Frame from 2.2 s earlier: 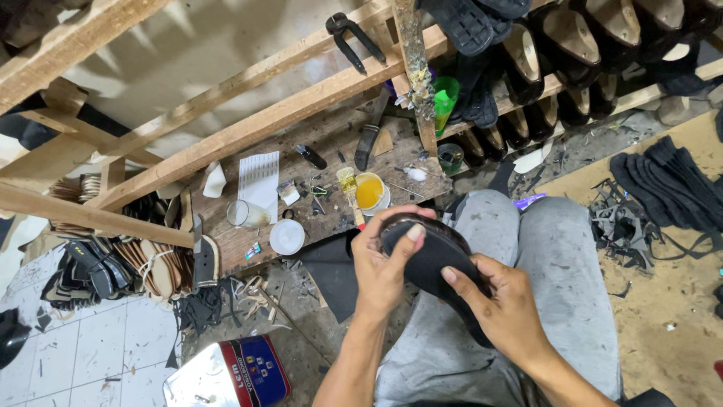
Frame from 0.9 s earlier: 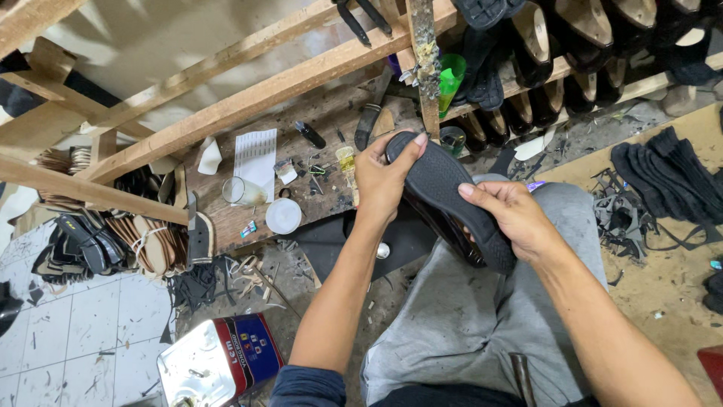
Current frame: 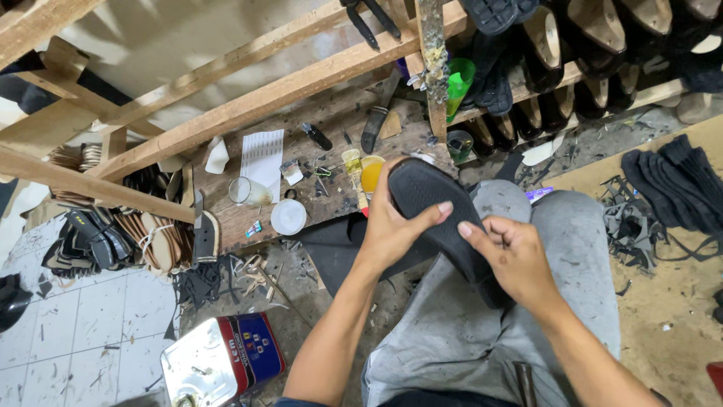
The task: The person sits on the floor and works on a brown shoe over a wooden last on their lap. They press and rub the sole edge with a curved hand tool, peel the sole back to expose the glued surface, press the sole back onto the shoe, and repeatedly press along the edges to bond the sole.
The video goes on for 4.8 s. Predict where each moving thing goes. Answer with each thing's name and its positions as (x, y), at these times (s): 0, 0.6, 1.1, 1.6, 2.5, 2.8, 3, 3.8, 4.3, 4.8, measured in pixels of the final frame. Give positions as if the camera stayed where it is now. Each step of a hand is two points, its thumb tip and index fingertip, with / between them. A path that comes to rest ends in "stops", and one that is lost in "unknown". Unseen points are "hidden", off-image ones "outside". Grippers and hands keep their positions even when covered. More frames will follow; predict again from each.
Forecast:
brown shoe with black sole on wooden last: (446, 226) (523, 234) (529, 316) (526, 310) (524, 300) (527, 293) (528, 304) (501, 230) (510, 237) (500, 251)
left hand: (447, 208)/(420, 165) (476, 227)/(452, 206) (519, 366)/(492, 328) (519, 300)/(514, 276) (515, 290)/(507, 264) (521, 288)/(497, 257) (534, 298)/(517, 244) (519, 271)/(517, 199) (528, 288)/(530, 220) (520, 298)/(522, 229)
right hand: (469, 229)/(479, 252) (591, 288)/(576, 264) (550, 316)/(560, 303) (537, 319)/(554, 296) (532, 304)/(558, 284) (536, 296)/(596, 228) (544, 313)/(594, 227) (506, 273)/(526, 200) (515, 282)/(537, 216) (505, 289)/(524, 217)

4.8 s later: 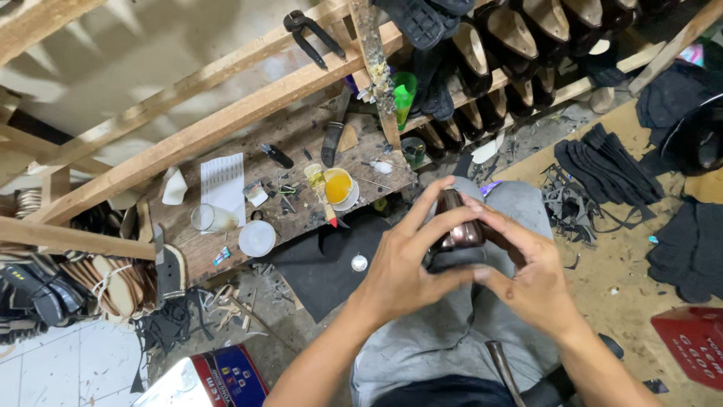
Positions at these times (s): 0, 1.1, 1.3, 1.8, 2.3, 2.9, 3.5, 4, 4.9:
brown shoe with black sole on wooden last: (456, 234) (473, 220) (470, 220) (480, 218) (489, 219) (489, 226) (488, 224) (483, 227) (518, 197)
left hand: (478, 271)/(470, 210) (457, 236)/(435, 212) (457, 234)/(434, 212) (485, 240)/(475, 205) (504, 239)/(498, 202) (525, 236)/(520, 200) (538, 224)/(532, 197) (546, 227)/(542, 199) (505, 218)/(489, 174)
right hand: (466, 269)/(472, 201) (480, 238)/(487, 222) (475, 234)/(489, 214) (497, 240)/(505, 225) (528, 232)/(532, 216) (547, 232)/(551, 216) (549, 226)/(562, 208) (557, 227)/(560, 205) (521, 228)/(563, 156)

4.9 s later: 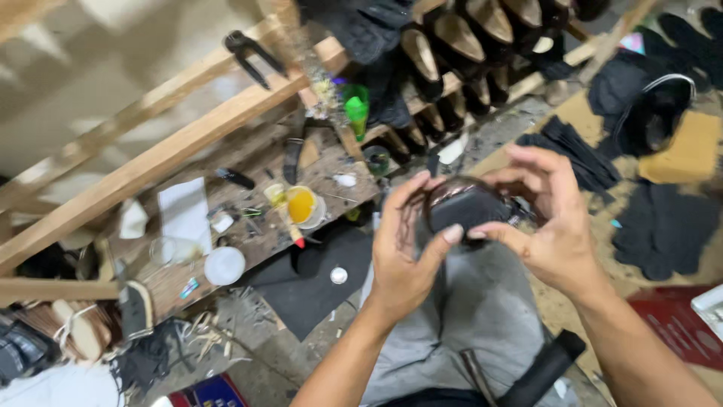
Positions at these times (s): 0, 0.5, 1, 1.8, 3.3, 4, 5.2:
brown shoe with black sole on wooden last: (465, 208) (436, 239) (434, 239) (419, 240) (452, 233) (437, 233) (426, 236)
left hand: (454, 230)/(434, 189) (446, 267)/(436, 230) (427, 261)/(423, 237) (406, 258)/(397, 238) (444, 254)/(439, 246) (423, 260)/(419, 246) (406, 264)/(400, 252)
right hand: (473, 237)/(504, 164) (454, 263)/(461, 247) (444, 264)/(462, 241) (423, 259)/(440, 231) (482, 253)/(479, 221) (458, 254)/(449, 216) (419, 261)/(408, 230)

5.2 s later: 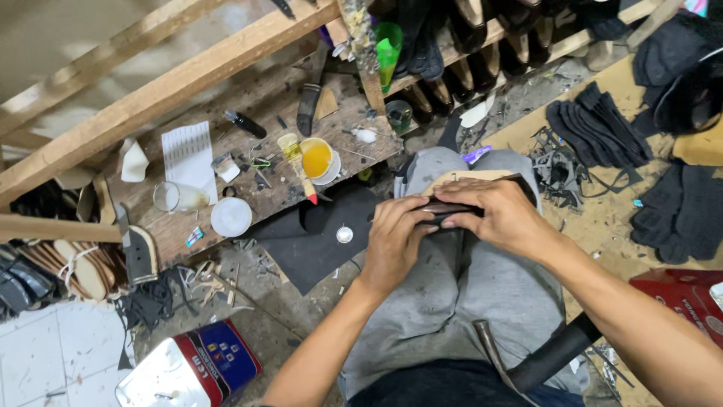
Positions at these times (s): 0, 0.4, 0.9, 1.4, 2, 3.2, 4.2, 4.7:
brown shoe with black sole on wooden last: (458, 201) (454, 205) (463, 201) (431, 226) (461, 268) (499, 150) (509, 143) (459, 130)
left hand: (431, 229)/(428, 216) (426, 236)/(410, 198) (427, 233)/(413, 202) (423, 228)/(396, 191) (455, 259)/(450, 233) (440, 163)/(405, 84) (454, 174)/(432, 137) (455, 138)/(398, 75)
right hand: (446, 227)/(437, 194) (435, 228)/(427, 197) (421, 225)/(417, 197) (446, 271)/(447, 207) (480, 259)/(472, 233) (589, 140)/(560, 120) (584, 77)/(557, 85) (555, 188)/(536, 152)

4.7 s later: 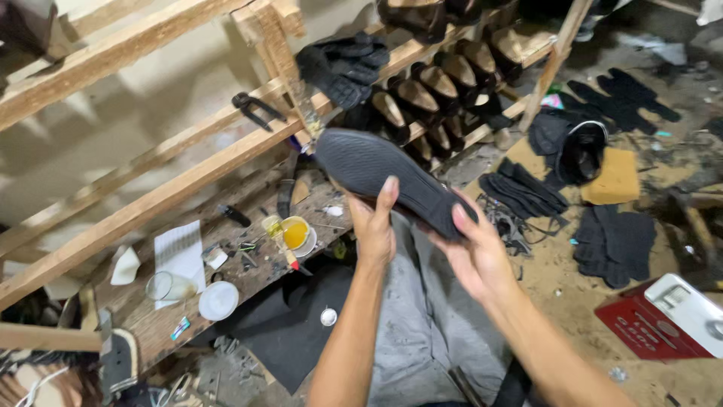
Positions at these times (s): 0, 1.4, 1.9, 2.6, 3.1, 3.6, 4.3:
brown shoe with black sole on wooden last: (393, 181) (429, 326) (429, 320) (433, 319) (431, 311) (436, 325) (428, 229)
curved metal hammer with black handle: (508, 387) (494, 306) (489, 277) (487, 256) (475, 240) (448, 207) (506, 275)
left hand: (389, 183)/(347, 155) (422, 246)/(441, 262) (420, 243)/(444, 261) (424, 245)/(448, 265) (423, 243)/(447, 261) (423, 246)/(448, 260) (421, 174)/(458, 202)
right hand: (463, 207)/(449, 191) (474, 296)/(465, 290) (457, 280)/(453, 277) (455, 263)/(456, 262) (448, 248)/(447, 246) (431, 237)/(431, 239) (502, 271)/(497, 252)

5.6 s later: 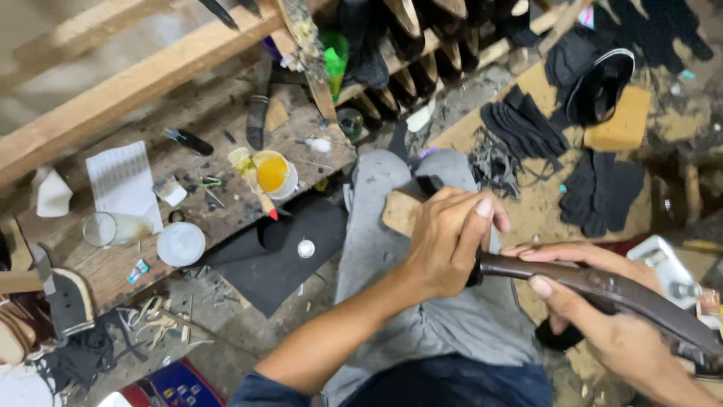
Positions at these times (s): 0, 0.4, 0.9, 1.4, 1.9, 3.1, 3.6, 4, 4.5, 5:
brown shoe with black sole on wooden last: (427, 220) (421, 225) (433, 247) (432, 240) (432, 235) (435, 235) (440, 235) (441, 240) (443, 285) (448, 279)
curved metal hammer with black handle: (593, 287) (581, 260) (549, 331) (556, 349) (545, 323) (533, 250) (519, 215) (517, 202) (536, 283) (535, 276)
left hand: (485, 202)/(498, 230) (457, 221)/(480, 212) (445, 243)/(430, 240) (444, 253)/(426, 244) (449, 255)/(423, 240) (452, 258)/(414, 242) (456, 258)/(422, 245) (460, 263)/(432, 244) (431, 247)/(426, 224) (450, 224)/(453, 219)
right hand: (539, 285)/(532, 261) (515, 279)/(496, 254) (535, 329)/(515, 308) (516, 338)/(511, 316) (510, 313)/(509, 296) (495, 255)/(496, 247) (482, 221)/(483, 216) (480, 208)/(480, 202) (530, 274)/(507, 267) (510, 268)/(506, 259)

